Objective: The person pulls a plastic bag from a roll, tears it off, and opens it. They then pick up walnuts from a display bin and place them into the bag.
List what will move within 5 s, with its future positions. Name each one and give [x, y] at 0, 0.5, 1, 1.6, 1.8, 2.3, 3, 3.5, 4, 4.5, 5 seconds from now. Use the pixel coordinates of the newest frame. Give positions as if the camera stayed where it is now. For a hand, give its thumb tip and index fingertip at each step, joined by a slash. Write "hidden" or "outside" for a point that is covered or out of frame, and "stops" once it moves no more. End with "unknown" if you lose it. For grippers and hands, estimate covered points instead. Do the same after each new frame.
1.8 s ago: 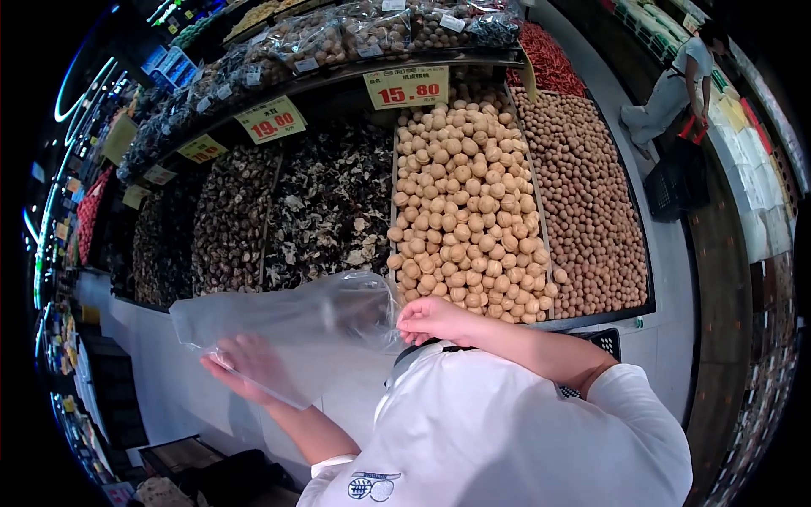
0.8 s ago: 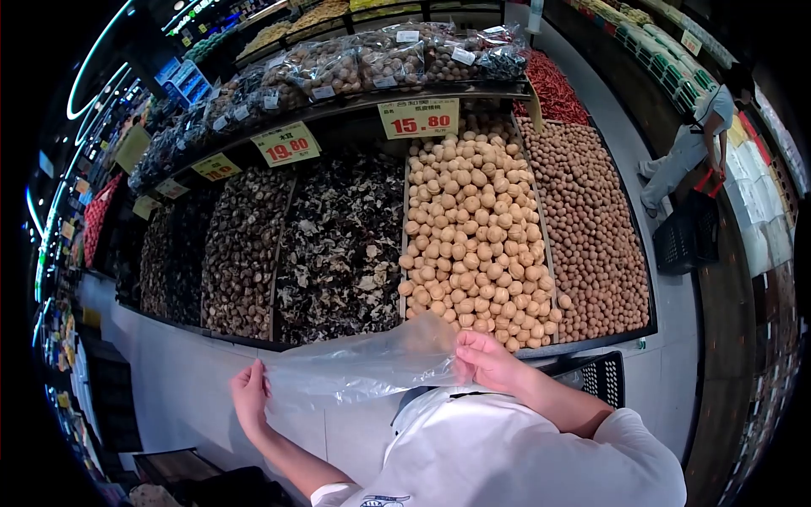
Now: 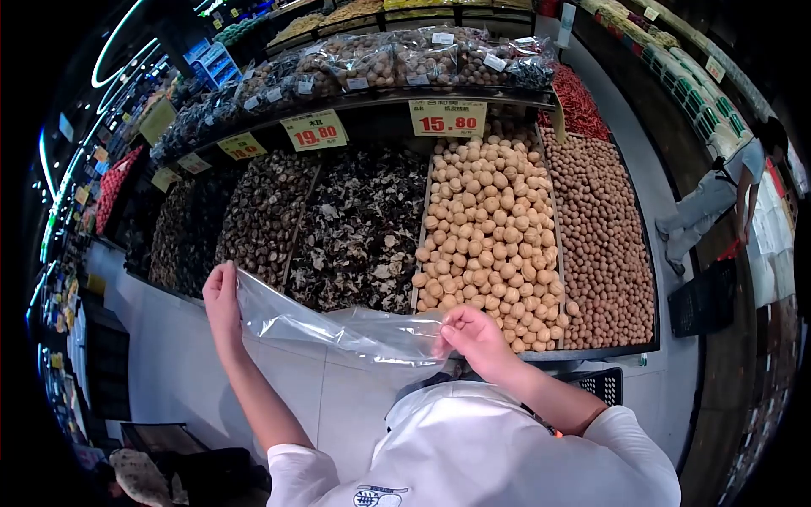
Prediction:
clear plastic bag: [340, 330] [392, 257] [433, 271] [370, 258] [337, 231] [421, 220] [434, 224] [427, 219] [443, 224] [445, 231] [443, 236]
light brown walnut: [572, 308] [572, 308] [572, 308] [572, 308] [572, 308] [576, 304] [471, 281] [397, 225] hidden hidden hidden
left hand: [228, 263]/[238, 270] [263, 323]/[274, 322] [407, 319]/[402, 310] [300, 207]/[309, 213] [242, 201]/[246, 201] [353, 215]/[359, 222] [414, 226]/[414, 232] [426, 244]/[428, 252] [417, 237]/[420, 245] [439, 255]/[427, 243] [444, 266]/[432, 252]
right hand: [445, 330]/[441, 329] [398, 353]/[401, 347] [392, 345]/[385, 329] [539, 311]/[542, 301] [577, 317]/[580, 300] [580, 314]/[577, 298] [477, 292]/[464, 269] [390, 240]/[387, 236] [430, 272]/[422, 267] [548, 274]/[551, 267] [543, 281]/[551, 270]

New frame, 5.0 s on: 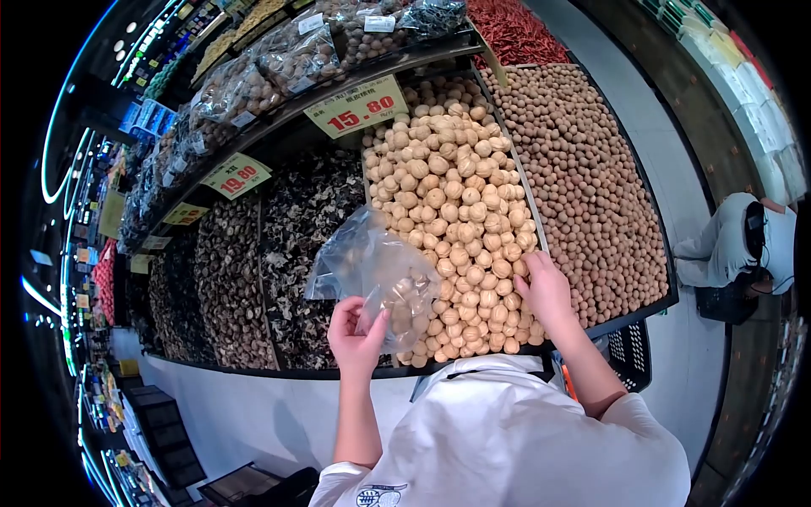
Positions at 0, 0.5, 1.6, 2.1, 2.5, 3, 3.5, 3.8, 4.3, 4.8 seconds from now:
clear plastic bag: [374, 279] [366, 278] [361, 283] [365, 292] [360, 292] [352, 287] [339, 278] [330, 277] [326, 274] [341, 274]
light brown walnut: [521, 267] [496, 290] hidden hidden hidden hidden hidden hidden hidden hidden
light brown walnut: hidden hidden hidden hidden hidden [456, 255] [451, 301] hidden hidden hidden
left hand: [385, 314]/[366, 304] [392, 317]/[381, 305] [377, 315]/[369, 306] [390, 332]/[372, 317] [382, 340]/[374, 337] [373, 330]/[368, 334] [380, 326]/[375, 326] [378, 325]/[371, 315] [377, 328]/[369, 318] [377, 326]/[369, 326]
right hand: [519, 278]/[526, 261] [501, 282]/[490, 283] [459, 311]/[456, 307] [517, 289]/[524, 270] [478, 285]/[481, 263] [461, 270]/[460, 260] [451, 310]/[450, 288] [396, 310]/[394, 300] [352, 298]/[340, 291] [479, 308]/[478, 304]

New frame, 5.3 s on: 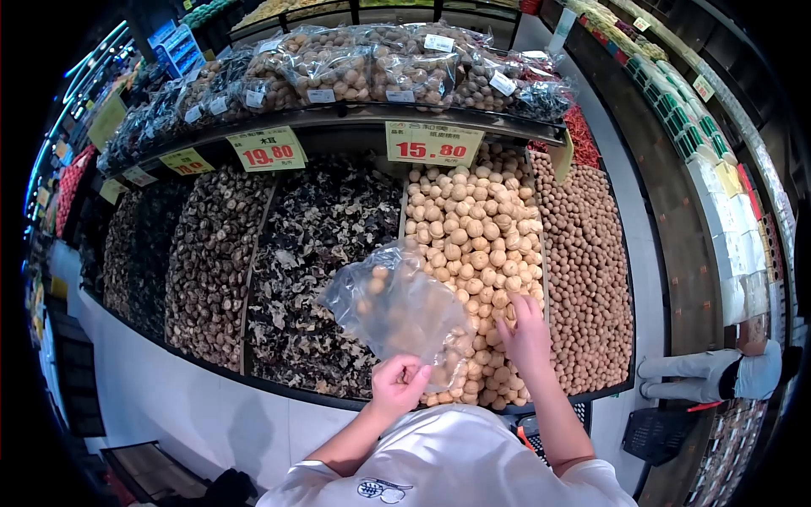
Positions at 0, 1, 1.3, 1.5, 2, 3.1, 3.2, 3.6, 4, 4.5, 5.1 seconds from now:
clear plastic bag: [400, 307] [387, 306] [384, 309] [392, 312] [403, 317] [413, 329] [416, 329] [424, 324] [434, 334] [436, 330] [433, 325]
light brown walnut: hidden hidden hidden hidden [506, 349] [446, 359] hidden hidden hidden hidden hidden
light brown walnut: hidden hidden hidden hidden hidden hidden hidden hidden hidden [523, 339] [545, 344]
left hand: [426, 367]/[420, 368] [433, 368]/[427, 370] [427, 373]/[420, 376] [429, 373]/[423, 374] [432, 378]/[423, 370] [432, 388]/[427, 388] [435, 387]/[429, 386] [429, 385]/[423, 385] [433, 383]/[421, 387] [436, 378]/[424, 391] [435, 376]/[425, 389]
right hand: [502, 321]/[512, 297] [425, 326]/[414, 336] [432, 329]/[421, 335] [473, 353]/[465, 360] [500, 353]/[511, 336] [443, 346]/[433, 348] [415, 319]/[404, 319] [450, 344]/[435, 344] [528, 363]/[528, 360] [525, 350]/[526, 336] [549, 338]/[540, 328]

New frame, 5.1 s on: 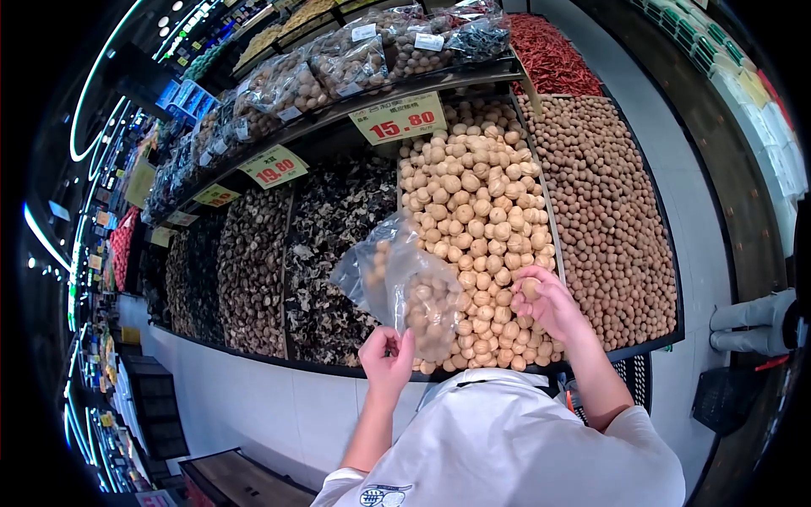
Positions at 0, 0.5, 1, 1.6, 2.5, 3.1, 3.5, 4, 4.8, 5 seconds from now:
clear plastic bag: [400, 281] [389, 279] [396, 280] [402, 287] [387, 292] [378, 289] [358, 278] [334, 232] [298, 260] [319, 267]
left hand: [408, 331]/[400, 343] [408, 332]/[401, 343] [407, 330]/[399, 342] [423, 343]/[399, 353] [421, 359]/[417, 368] [408, 361]/[406, 359] [371, 321]/[376, 326] [285, 239]/[292, 254] [253, 315]/[268, 328] [278, 330]/[292, 342]
right hand: [533, 282]/[523, 273] [394, 291]/[388, 297] [433, 328]/[426, 329] [535, 295]/[544, 276] [439, 321]/[437, 323] [439, 307]/[436, 307] [462, 319]/[472, 299] [370, 214]/[372, 216] [315, 162]/[310, 162] [342, 184]/[338, 180]

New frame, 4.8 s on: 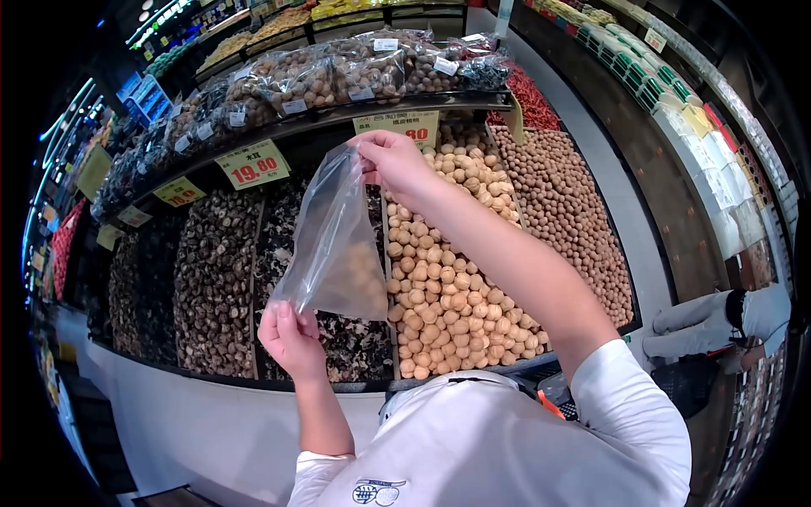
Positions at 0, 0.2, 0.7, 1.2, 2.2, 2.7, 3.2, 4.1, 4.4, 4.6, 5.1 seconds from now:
clear plastic bag: [336, 241] [357, 251] [403, 278] [424, 293] [435, 296] [424, 300] [431, 300] [448, 294] stops
light brown walnut: hidden hidden hidden [498, 295] [470, 337] hidden hidden hidden hidden hidden hidden
light brown walnut: hidden hidden hidden hidden hidden hidden hidden [510, 298] [526, 285] [506, 308] hidden
left hand: [278, 302]/[296, 318] [307, 321]/[320, 336] [362, 336]/[368, 349] [408, 356]/[396, 374] [442, 363]/[435, 380] [440, 365]/[438, 381] [431, 360]/[430, 376] [446, 340]/[437, 331] [439, 323]/[431, 329] [438, 323]/[433, 327] [451, 326]/[446, 326]
right hand: [357, 146]/[348, 146] [382, 171]/[373, 168] [511, 297]/[514, 286] [497, 301]/[505, 288] [473, 347]/[464, 330] [397, 282]/[390, 279] [493, 331]/[488, 329] [511, 309]/[512, 296] [526, 291]/[523, 281] [509, 309]/[501, 302] [380, 312]/[371, 305]

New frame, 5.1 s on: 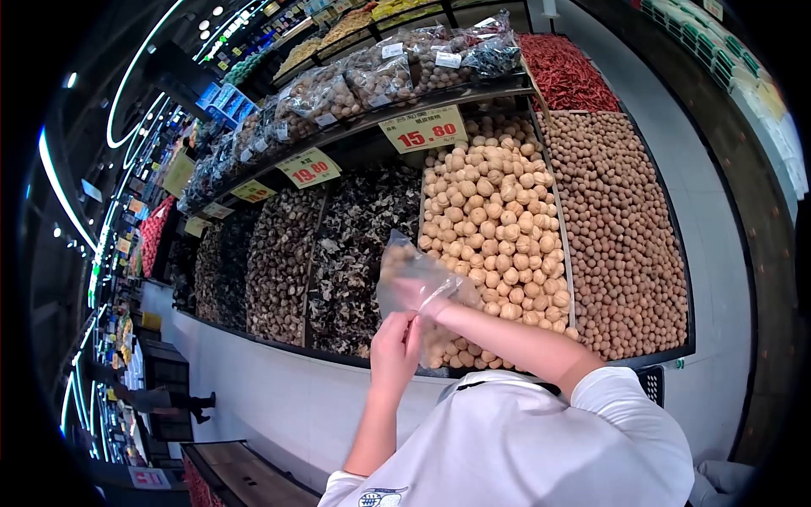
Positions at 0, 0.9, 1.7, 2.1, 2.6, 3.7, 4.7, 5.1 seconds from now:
light brown walnut: hidden [560, 297] [443, 322] hidden hidden hidden hidden hidden
left hand: [418, 319]/[416, 319] [412, 318]/[411, 321] [431, 332]/[426, 329] [426, 335]/[423, 333] [415, 330]/[413, 330] stops
right hand: [392, 299]/[386, 292] [559, 307]/[568, 290] [442, 322]/[438, 316] [416, 320]/[411, 315] [526, 319]/[528, 312] [544, 312]/[542, 296] [432, 320]/[425, 325] [522, 334]/[527, 322]

